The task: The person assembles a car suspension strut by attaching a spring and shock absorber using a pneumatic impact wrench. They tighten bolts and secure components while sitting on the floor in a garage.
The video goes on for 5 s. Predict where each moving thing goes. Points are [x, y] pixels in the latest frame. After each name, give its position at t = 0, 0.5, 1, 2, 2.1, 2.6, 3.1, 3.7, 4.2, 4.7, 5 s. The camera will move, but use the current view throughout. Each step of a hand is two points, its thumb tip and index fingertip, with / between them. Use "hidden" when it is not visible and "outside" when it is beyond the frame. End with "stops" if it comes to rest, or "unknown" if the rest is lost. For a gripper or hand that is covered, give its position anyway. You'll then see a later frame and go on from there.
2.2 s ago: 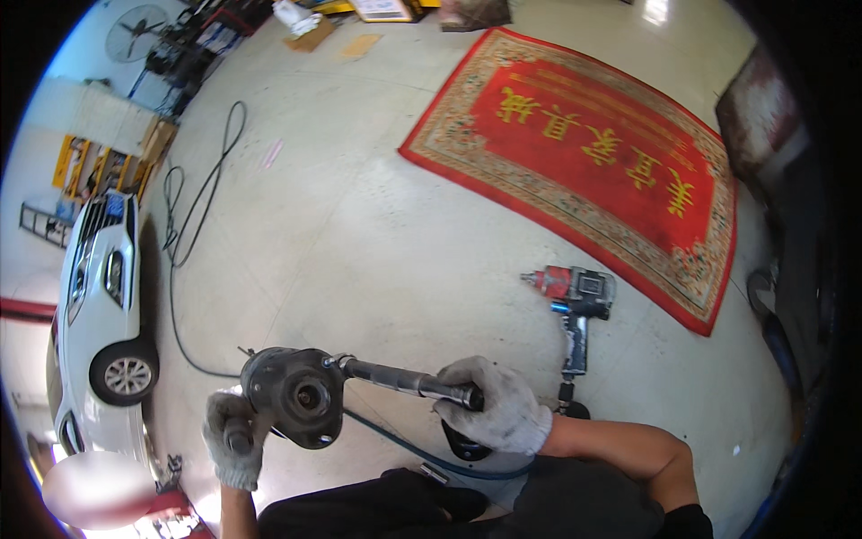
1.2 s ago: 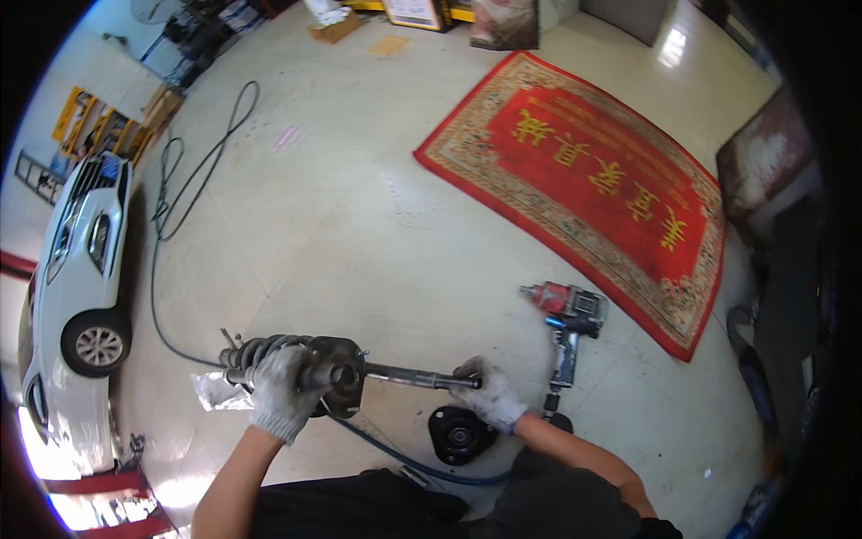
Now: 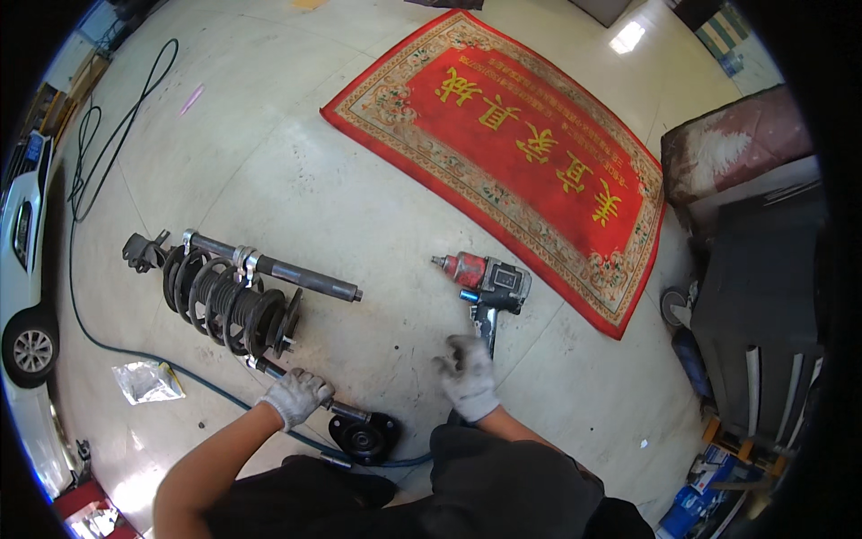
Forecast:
coil spring strut assembly with spring compressors: [226, 303] [227, 288] [228, 285] [216, 289] [217, 289] [222, 285] [222, 287] [218, 288] [221, 289] [224, 295] [220, 304]
red and black pneumatic impact wrench: [489, 286] [492, 282] [478, 293] [476, 311] [477, 309] [460, 314] [460, 302] [460, 299] [455, 300] [507, 297] [498, 294]
left hand: [317, 398]/[327, 392] [368, 324]/[361, 307] [384, 304]/[374, 285] [417, 317]/[413, 310] [420, 313]/[415, 310] [370, 324]/[363, 311] [382, 323]/[363, 310] [384, 323]/[362, 305] [382, 324]/[359, 307] [373, 376]/[362, 362] [461, 375]/[458, 369]
right hand: [438, 362]/[452, 342] [478, 304]/[470, 308] [466, 323]/[466, 330] [470, 350]/[471, 337] [472, 350]/[474, 336] [471, 335]/[457, 341] [462, 331]/[442, 337] [460, 325]/[446, 334] [461, 329]/[442, 337] [510, 320]/[488, 323] [499, 317]/[480, 320]

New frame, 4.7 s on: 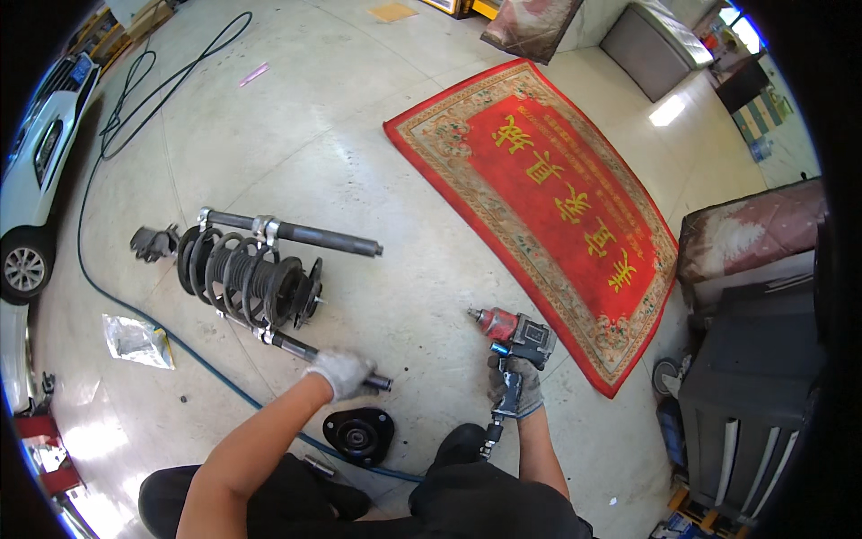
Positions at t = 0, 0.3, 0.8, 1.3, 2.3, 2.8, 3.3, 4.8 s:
coil spring strut assembly with spring compressors: [242, 278] [236, 285] [236, 283] [234, 281] [225, 278] [227, 275] [222, 268] [217, 278]
red and black pneumatic impact wrench: [519, 341] [511, 336] [512, 338] [510, 336] [469, 333] [466, 336] [465, 338] [454, 337]
left hand: [374, 391]/[364, 376] [461, 405]/[459, 399] [365, 395]/[360, 388] [392, 343]/[389, 337] [372, 299]/[373, 287] [401, 315]/[404, 296] [397, 311]/[390, 311] [344, 284]/[344, 278]
right hand: [515, 363]/[493, 362] [505, 358]/[486, 357] [504, 357]/[483, 356] [504, 355]/[485, 353] [450, 354]/[430, 358] [444, 362]/[430, 362] [443, 367]/[425, 365] [435, 367]/[419, 360]

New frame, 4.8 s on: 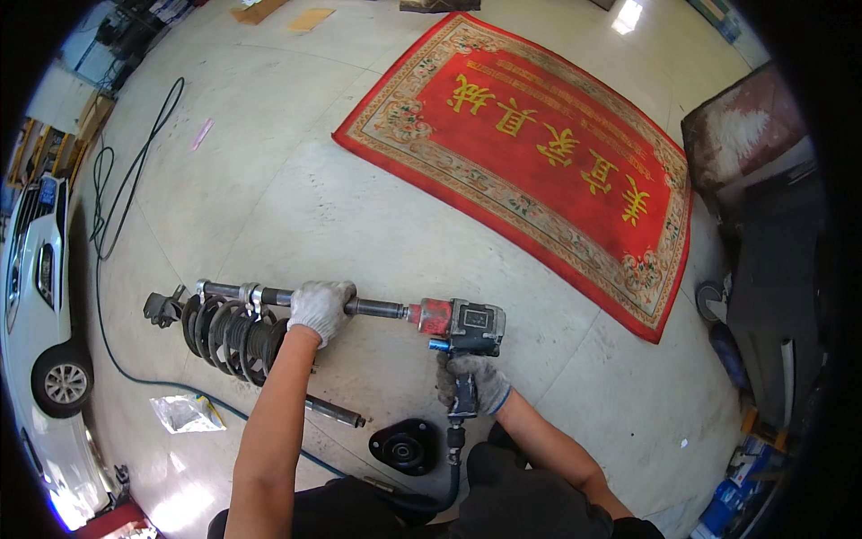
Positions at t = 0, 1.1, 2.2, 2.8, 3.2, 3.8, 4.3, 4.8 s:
coil spring strut assembly with spring compressors: [234, 337] [247, 336] [240, 341] [245, 341] [243, 334] [233, 316] stops
red and black pneumatic impact wrench: [465, 331] [454, 361] [422, 359] [484, 340] [455, 308] [469, 351] [453, 384] [449, 385]
black deep impact socket: [385, 310] [406, 328] hidden [417, 319] [381, 291] [393, 342] [380, 367] [378, 369]
left hand: [347, 306]/[346, 300] [225, 309]/[202, 295] [221, 314]/[205, 302] [211, 317]/[190, 315] [336, 375]/[346, 380] [330, 331]/[340, 337] [337, 341]/[344, 346] [331, 339]/[341, 351]
right hand: [456, 365]/[440, 361] [431, 381]/[449, 351] [316, 369]/[348, 369] [479, 358]/[485, 352] [458, 325]/[444, 331] [467, 375]/[456, 382] [447, 417]/[437, 415] [448, 411]/[443, 414]

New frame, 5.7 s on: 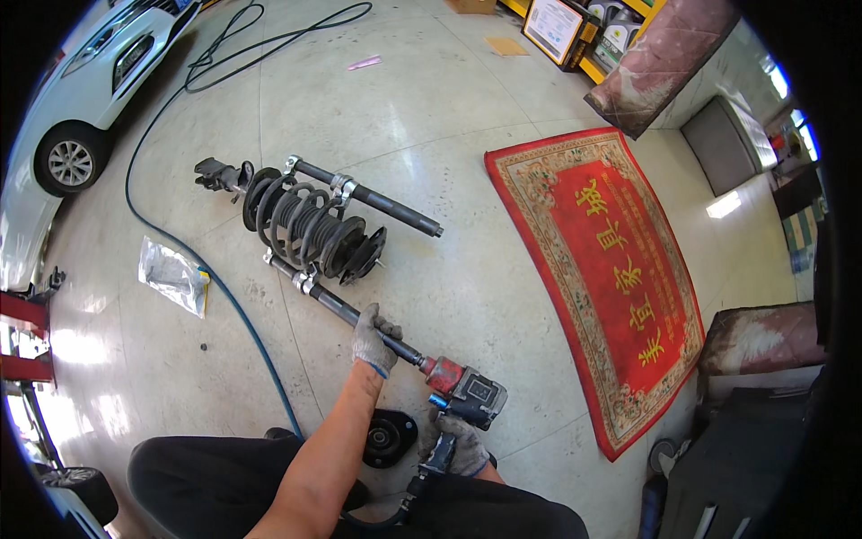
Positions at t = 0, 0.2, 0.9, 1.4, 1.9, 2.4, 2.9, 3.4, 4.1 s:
red and black pneumatic impact wrench: [466, 396] [467, 396] [510, 348] [493, 340] [487, 342] [483, 347] [485, 352] [467, 387] [466, 393]
black deep impact socket: [407, 353] [407, 354] [453, 293] [442, 287] [438, 290] [433, 290] [437, 293] [404, 346] [404, 351]
left hand: [373, 304]/[373, 317] [372, 303]/[373, 316] [343, 326]/[339, 335] [345, 328]/[335, 340] [341, 331]/[331, 342] [341, 332]/[331, 342] [342, 328]/[333, 337] [370, 306]/[371, 319] [368, 302]/[373, 316]
right hand: [445, 421]/[431, 418] [447, 421]/[434, 417] [491, 370]/[476, 363] [471, 365]/[463, 361] [466, 365]/[456, 361] [463, 366]/[454, 362] [467, 372]/[453, 365] [448, 414]/[430, 410] [446, 421]/[433, 417]

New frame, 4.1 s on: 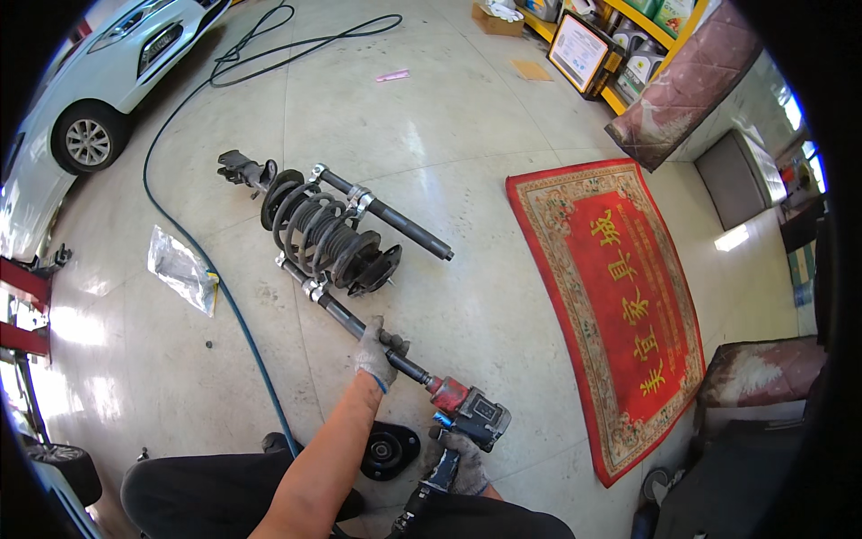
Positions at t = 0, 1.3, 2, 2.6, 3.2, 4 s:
red and black pneumatic impact wrench: [470, 414] [459, 409] [513, 361] [494, 357] [488, 359] [464, 387]
black deep impact socket: [411, 369] [405, 365] [464, 300] [445, 302] [441, 301] [455, 250]
left hand: [376, 317]/[380, 331] [377, 317]/[379, 324] [358, 329]/[355, 336] [350, 345]/[340, 355] [349, 341]/[338, 352] [379, 311]/[384, 330]
right hand: [448, 440]/[435, 435] [442, 433]/[428, 430] [490, 380]/[477, 373] [477, 379]/[467, 376] [474, 379]/[459, 370] [444, 412]/[427, 407]

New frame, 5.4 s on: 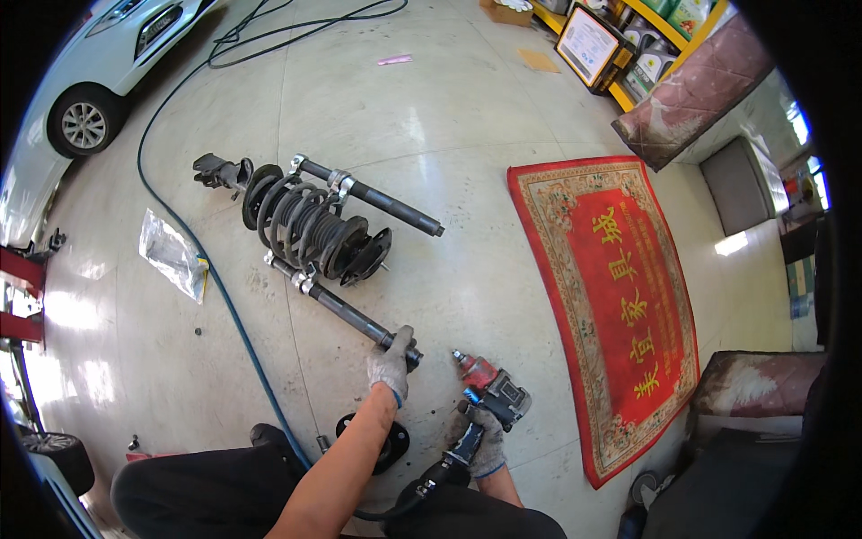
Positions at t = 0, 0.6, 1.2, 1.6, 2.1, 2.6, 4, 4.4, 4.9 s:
red and black pneumatic impact wrench: [496, 395] [466, 412] [464, 398] [457, 402] [458, 400] [508, 410] [517, 409] stops
black deep impact socket: [424, 224] [405, 355] [398, 354] [399, 357] [401, 355] [424, 372] [424, 372] [424, 372] hidden
left hand: [409, 330]/[406, 338] [389, 319]/[394, 331] [375, 312]/[379, 325] [362, 303]/[362, 315] [363, 303]/[365, 312] [343, 316]/[326, 324] [320, 195]/[309, 180] [308, 184]/[302, 172] [325, 262]/[350, 209]
right hand: [477, 413]/[463, 406] [442, 431]/[430, 427] [441, 422]/[429, 419] [437, 426]/[424, 430] [437, 424]/[422, 422] [484, 429]/[474, 427] [336, 253]/[383, 232] [298, 255]/[334, 239] [413, 336]/[424, 329]

